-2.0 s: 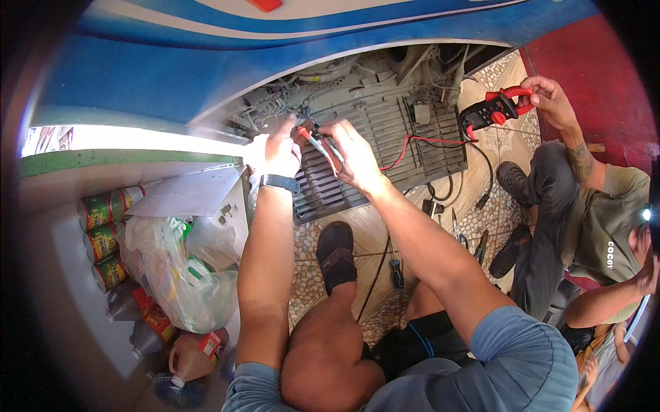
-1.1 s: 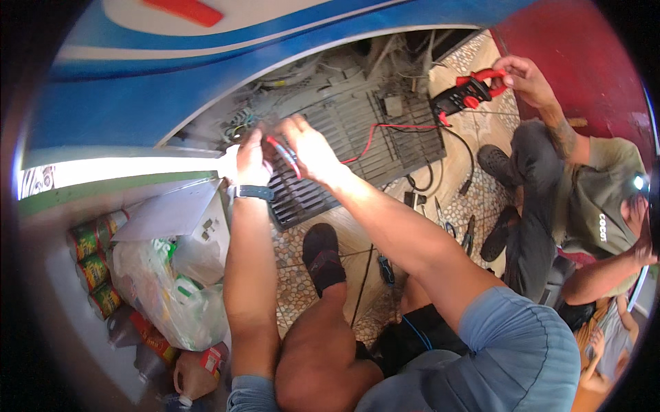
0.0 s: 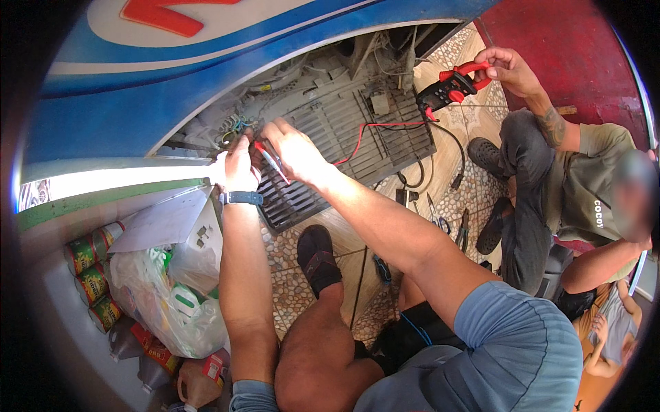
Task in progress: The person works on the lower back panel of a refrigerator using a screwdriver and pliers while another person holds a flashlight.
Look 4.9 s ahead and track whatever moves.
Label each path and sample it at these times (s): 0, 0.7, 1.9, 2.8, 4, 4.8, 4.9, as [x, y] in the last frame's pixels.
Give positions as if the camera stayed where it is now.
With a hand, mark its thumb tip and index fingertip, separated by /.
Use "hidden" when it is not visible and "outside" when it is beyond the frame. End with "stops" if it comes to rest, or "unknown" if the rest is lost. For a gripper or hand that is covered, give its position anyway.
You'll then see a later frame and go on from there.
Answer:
black multimeter probe: [272, 150] [273, 151] [285, 146] [295, 149] [288, 154] [282, 146] [284, 146]
left hand: [243, 135]/[247, 129] [244, 136]/[248, 130] [249, 133]/[252, 133] [253, 126]/[257, 127] [249, 129]/[252, 127] [255, 136]/[257, 130] [258, 135]/[259, 130]
right hand: [266, 144]/[270, 136] [266, 145]/[270, 136] [275, 132]/[271, 143] [273, 153]/[275, 150] [271, 159]/[268, 150] [263, 149]/[262, 144] [266, 149]/[265, 144]

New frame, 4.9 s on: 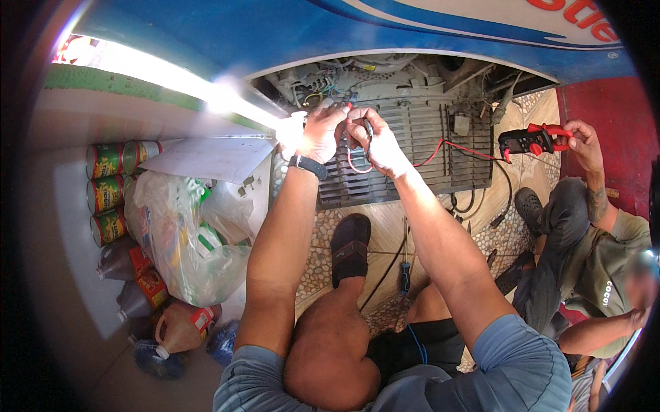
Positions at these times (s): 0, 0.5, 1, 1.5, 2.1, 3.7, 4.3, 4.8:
red multimeter probe: [348, 132] [344, 124] [341, 128] [341, 130] [341, 128] [333, 132] [335, 133] [339, 128]
black multimeter probe: [368, 129] [379, 124] [368, 127] [373, 122] [378, 123] hidden [366, 119] [388, 161]
right hand: [350, 124]/[349, 119] [365, 119]/[378, 103] [356, 132]/[365, 115] [360, 123]/[360, 111] [358, 122]/[361, 109] unknown

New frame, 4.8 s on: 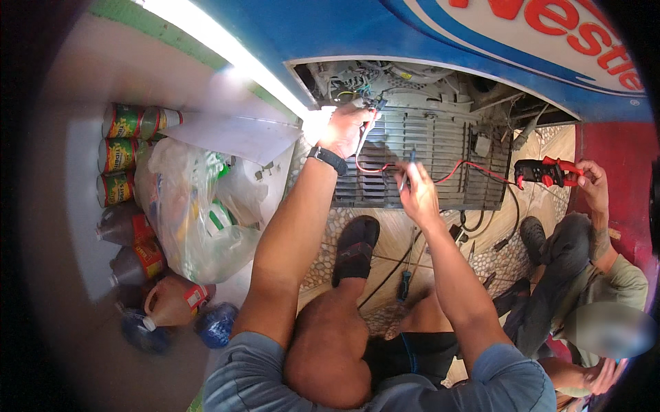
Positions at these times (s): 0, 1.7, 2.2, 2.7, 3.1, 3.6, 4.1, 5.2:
black multimeter probe: [409, 168] [384, 193] stops
black compressor relay with wires: [371, 105] [381, 102] [382, 104] [385, 105] [375, 103] [377, 111] [381, 109] [362, 103]
left hand: [372, 113]/[372, 109] [376, 98]/[378, 96] [379, 99]/[378, 99] [377, 97]/[377, 99] [370, 96]/[366, 97] [372, 100]/[373, 101] [379, 98]/[379, 94] [375, 108]/[365, 92]
right hand: [401, 178]/[401, 163] [385, 102]/[388, 93] [384, 99]/[383, 98] [385, 98]/[384, 100] [378, 98]/[378, 98] [381, 101]/[381, 103] [382, 99]/[380, 101] [397, 280]/[407, 266]

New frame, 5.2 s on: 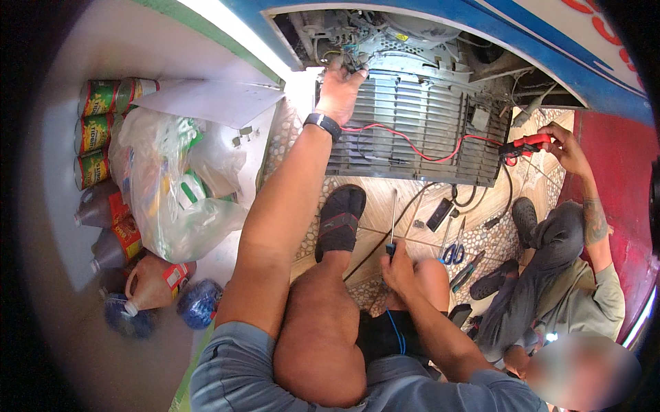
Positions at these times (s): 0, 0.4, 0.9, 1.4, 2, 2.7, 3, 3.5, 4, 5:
blue and black handled screwdriver: [391, 247] [408, 139] [403, 123] [396, 117] [406, 121] [389, 131] [384, 132] [382, 134] [385, 130] [381, 253]
left hand: [366, 70]/[356, 54] [363, 70]/[361, 59] [362, 68]/[357, 58] [344, 80]/[337, 65] [353, 75]/[343, 60] [353, 72]/[347, 55] [355, 74]/[349, 58] [352, 80]/[341, 64] [359, 76]/[351, 61] [351, 51]/[360, 55]
right hand: [384, 254]/[396, 240] [414, 150]/[412, 123] [412, 129]/[407, 110] [395, 121]/[393, 101] [399, 127]/[399, 110] [384, 127]/[379, 116] [376, 131]/[373, 120] [376, 140]/[380, 123] [377, 135]/[382, 114] [376, 261]/[389, 252]

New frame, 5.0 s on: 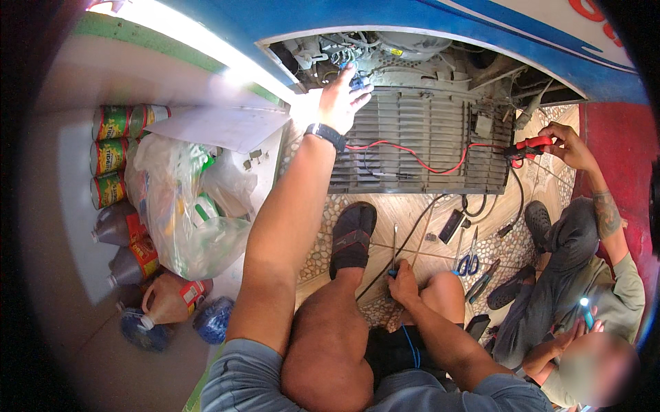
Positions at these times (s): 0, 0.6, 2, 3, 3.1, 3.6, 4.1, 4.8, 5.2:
black compressor relay with wires: [355, 79] [343, 84] [318, 89] [338, 78] [339, 81] [332, 81] [330, 87] [347, 85] [336, 83]
wire with blue connector: [358, 82] [355, 82] [383, 66] [372, 79] [380, 77] [371, 77] [369, 74] [358, 87] hidden
left hand: [346, 71]/[356, 73] [342, 76]/[349, 76] [312, 83]/[317, 82] [334, 73]/[340, 72] [333, 77]/[340, 76] [328, 85]/[334, 83] [334, 87]/[336, 82] [345, 75]/[345, 71] [336, 74]/[339, 74]
right hand: [389, 277]/[401, 267] [379, 101]/[382, 101] [372, 71]/[389, 61] [365, 84]/[376, 76] [374, 81]/[384, 75] [373, 82]/[377, 78] [366, 77]/[373, 72] [353, 114]/[363, 89] [380, 163]/[381, 150]

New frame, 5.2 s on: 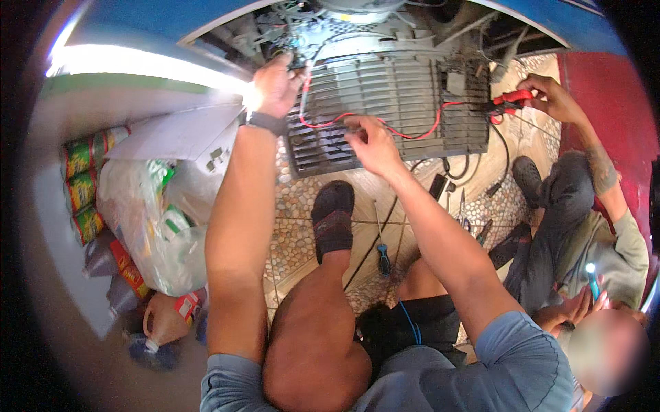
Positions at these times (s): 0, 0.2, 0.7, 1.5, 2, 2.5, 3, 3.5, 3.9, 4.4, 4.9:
black compressor relay with wires: [293, 60] [317, 58] [312, 45] [298, 47] [299, 52] [288, 56] [295, 57] [286, 61] [286, 44] [273, 32] [268, 37]
wire with blue connector: hidden hidden hidden hidden hidden hidden [314, 27] [304, 29] [310, 29] [301, 30] [297, 31]
small gray electrical part: hidden hidden [402, 195] [417, 206] [387, 183] [379, 176] hidden hidden hidden hidden hidden
left hand: [291, 51]/[295, 50] [315, 46]/[319, 44] [308, 36]/[313, 29] [301, 37]/[300, 33] [305, 47]/[304, 40] [300, 48]/[302, 48] [305, 54]/[306, 53] [294, 60]/[287, 59] [292, 46]/[287, 29] [284, 34]/[271, 21] [265, 34]/[255, 25]
right hand: [352, 137]/[352, 123] [383, 172]/[383, 159] [394, 197]/[395, 186] [424, 206]/[425, 199] [383, 188]/[382, 178] [378, 179]/[377, 171] [312, 29]/[309, 26] [286, 27]/[293, 25] [295, 28]/[295, 25] [285, 29]/[290, 29] [280, 23]/[285, 29]

